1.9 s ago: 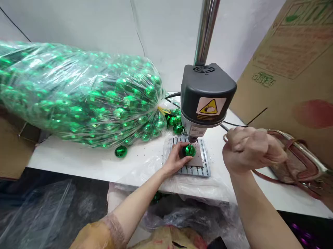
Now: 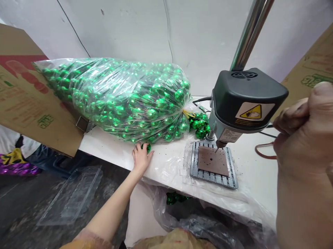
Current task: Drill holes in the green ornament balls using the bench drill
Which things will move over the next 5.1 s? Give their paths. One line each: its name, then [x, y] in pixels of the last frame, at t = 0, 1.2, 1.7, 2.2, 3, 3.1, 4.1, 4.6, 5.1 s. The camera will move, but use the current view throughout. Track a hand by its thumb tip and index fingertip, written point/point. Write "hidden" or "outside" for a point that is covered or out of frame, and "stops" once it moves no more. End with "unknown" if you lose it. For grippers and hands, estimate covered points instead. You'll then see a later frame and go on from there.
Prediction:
shiny green ornament ball: [146, 147] [222, 151] [223, 152] [222, 152] [222, 152] [222, 153] [188, 215] hidden hidden
bench drill feed lever: [275, 125] [284, 122] [280, 125] [272, 134] [265, 138] [265, 138] [274, 121] stops
left hand: [151, 150]/[151, 146] [215, 157]/[208, 147] [217, 160]/[211, 149] [218, 160]/[212, 150] [217, 159]/[212, 150] [217, 159]/[211, 149] [185, 230]/[196, 224] [193, 239]/[189, 230] unknown
right hand: [315, 84]/[296, 113] [328, 79]/[297, 117] [322, 95]/[294, 129] [313, 134]/[285, 157] [277, 152]/[277, 171] [281, 151]/[277, 170] [304, 76]/[295, 107] [307, 76]/[295, 108] [302, 77]/[294, 109]

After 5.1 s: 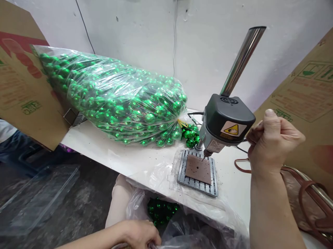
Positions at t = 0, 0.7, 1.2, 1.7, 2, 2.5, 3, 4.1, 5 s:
shiny green ornament ball: hidden [188, 139] [187, 147] [193, 160] [194, 160] [198, 161] [200, 163] [199, 160] [198, 160]
bench drill feed lever: [248, 139] [247, 138] [246, 137] [248, 138] [248, 138] [249, 138] [248, 137] [249, 129] [249, 130]
right hand: [264, 110]/[260, 132] [263, 109]/[259, 132] [266, 110]/[259, 131] [270, 109]/[261, 131] [269, 109]/[260, 131] [270, 109]/[260, 131] [270, 109]/[260, 130] [259, 97]/[256, 118] [259, 99]/[260, 118]

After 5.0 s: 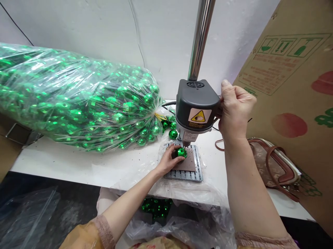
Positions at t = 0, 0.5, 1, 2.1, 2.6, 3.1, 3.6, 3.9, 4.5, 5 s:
bench drill feed lever: [218, 115] [218, 116] [218, 120] [215, 135] [213, 137] [213, 136] [213, 138] [217, 130] stops
left hand: [185, 157]/[181, 147] [187, 162]/[184, 149] [187, 162]/[184, 149] [187, 162]/[183, 149] [187, 162]/[183, 149] [187, 162]/[183, 149] [186, 161]/[183, 149] [184, 162]/[178, 151] [163, 185]/[167, 183] [174, 136]/[175, 130]
right hand: [223, 80]/[225, 101] [220, 81]/[223, 101] [232, 81]/[226, 105] [242, 134]/[223, 146] [237, 144]/[221, 151] [238, 153]/[219, 155] [234, 156]/[216, 158] [238, 101]/[224, 123] [237, 102]/[225, 123] [236, 104]/[223, 124]

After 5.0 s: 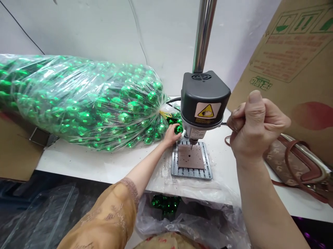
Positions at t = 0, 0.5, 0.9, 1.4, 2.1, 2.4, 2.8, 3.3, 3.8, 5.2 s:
shiny green ornament ball: [178, 129] [182, 149] [186, 150] [190, 153] [191, 152] [191, 153] [190, 152] [190, 153] [190, 153] hidden
bench drill feed lever: [227, 124] [230, 123] [230, 123] [230, 123] [227, 128] [226, 130] [225, 132] [223, 133] [228, 123] [230, 117]
left hand: [180, 133]/[181, 127] [183, 150]/[181, 143] [190, 153]/[185, 144] [195, 158]/[190, 146] stops
right hand: [250, 95]/[234, 118] [255, 94]/[236, 120] [254, 95]/[234, 119] [255, 94]/[235, 120] [255, 126]/[233, 141] [252, 133]/[232, 146] [245, 140]/[232, 152] [240, 149]/[228, 156] [247, 93]/[234, 119] [246, 86]/[231, 112]

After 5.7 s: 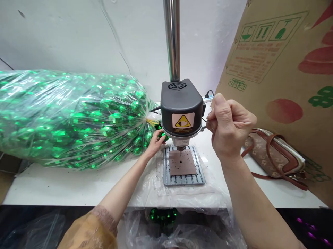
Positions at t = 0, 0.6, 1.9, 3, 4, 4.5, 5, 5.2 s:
shiny green ornament ball: [162, 136] [175, 155] [182, 159] [183, 160] [171, 218] hidden hidden hidden
shiny green ornament ball: hidden hidden hidden hidden hidden hidden [163, 131] [164, 148]
bench drill feed lever: [207, 127] [207, 128] [207, 136] [205, 141] [206, 130] stops
left hand: [167, 135]/[164, 131] [177, 157]/[170, 151] [187, 167]/[180, 153] [187, 167]/[180, 153] [165, 225]/[175, 216] unknown
right hand: [215, 96]/[210, 120] [218, 94]/[211, 120] [225, 128]/[212, 144] [220, 153]/[214, 163] [219, 96]/[212, 119] stops

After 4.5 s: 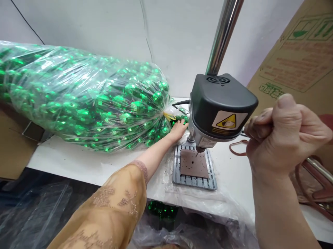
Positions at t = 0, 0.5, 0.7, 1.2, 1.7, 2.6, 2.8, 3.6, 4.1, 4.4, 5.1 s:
shiny green ornament ball: hidden [178, 126] [178, 144] [191, 156] [194, 159] [194, 159] [195, 159] [195, 160] [192, 160] [184, 215] hidden
bench drill feed lever: [245, 133] [248, 133] [248, 132] [250, 134] [251, 135] [244, 142] [243, 142] [240, 145] [249, 130] [248, 129] [248, 127]
right hand: [281, 98]/[260, 122] [279, 98]/[260, 123] [283, 98]/[260, 123] [283, 98]/[261, 125] [288, 98]/[261, 126] [289, 144]/[254, 158] [287, 149]/[255, 163] [271, 166]/[246, 172] [275, 91]/[262, 118] [273, 88]/[262, 116] [275, 89]/[258, 114]

